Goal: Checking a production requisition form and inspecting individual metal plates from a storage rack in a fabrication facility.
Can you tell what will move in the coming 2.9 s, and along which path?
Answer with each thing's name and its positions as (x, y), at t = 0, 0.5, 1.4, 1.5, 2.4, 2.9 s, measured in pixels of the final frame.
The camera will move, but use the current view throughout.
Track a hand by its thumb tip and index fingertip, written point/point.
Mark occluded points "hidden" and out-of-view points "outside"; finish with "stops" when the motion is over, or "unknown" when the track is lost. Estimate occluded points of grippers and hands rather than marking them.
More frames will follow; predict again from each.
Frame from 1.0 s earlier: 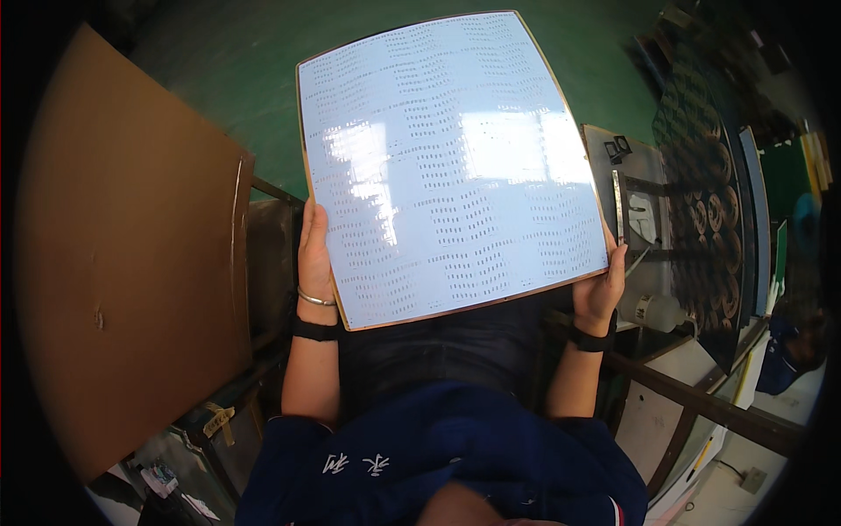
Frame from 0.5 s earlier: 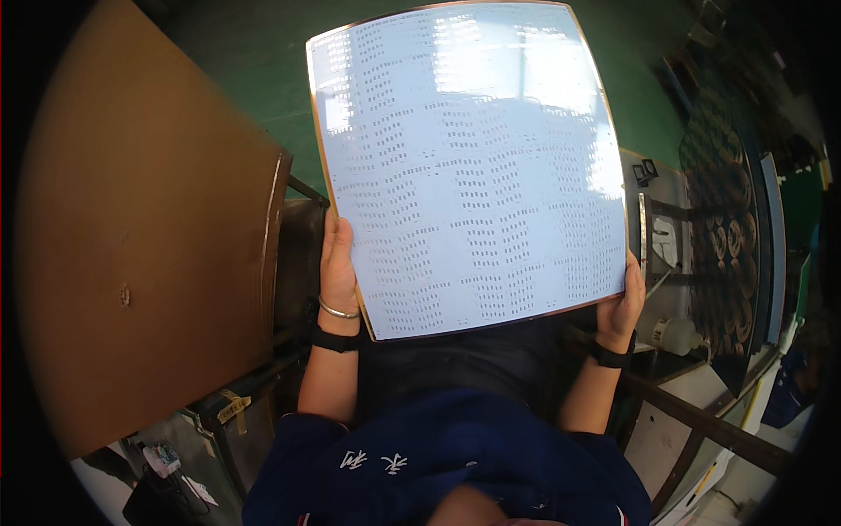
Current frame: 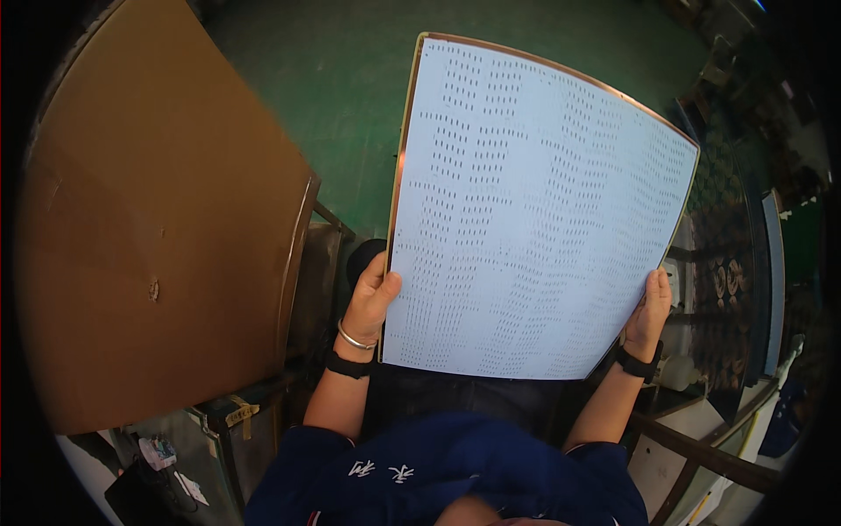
large white circuit board panel with copper edges: (532, 210) (541, 224) (536, 290) (542, 261) (533, 233) (521, 216)
left hand: (394, 276)/(407, 253) (389, 264)/(399, 254) (409, 252)/(404, 239) (400, 242)/(401, 214) (383, 242)/(391, 214) (376, 243)/(382, 212)
right hand: (654, 273)/(640, 268) (660, 285)/(649, 280) (669, 299)/(670, 290) (659, 285)/(658, 273) (662, 277)/(657, 250) (650, 284)/(657, 252)

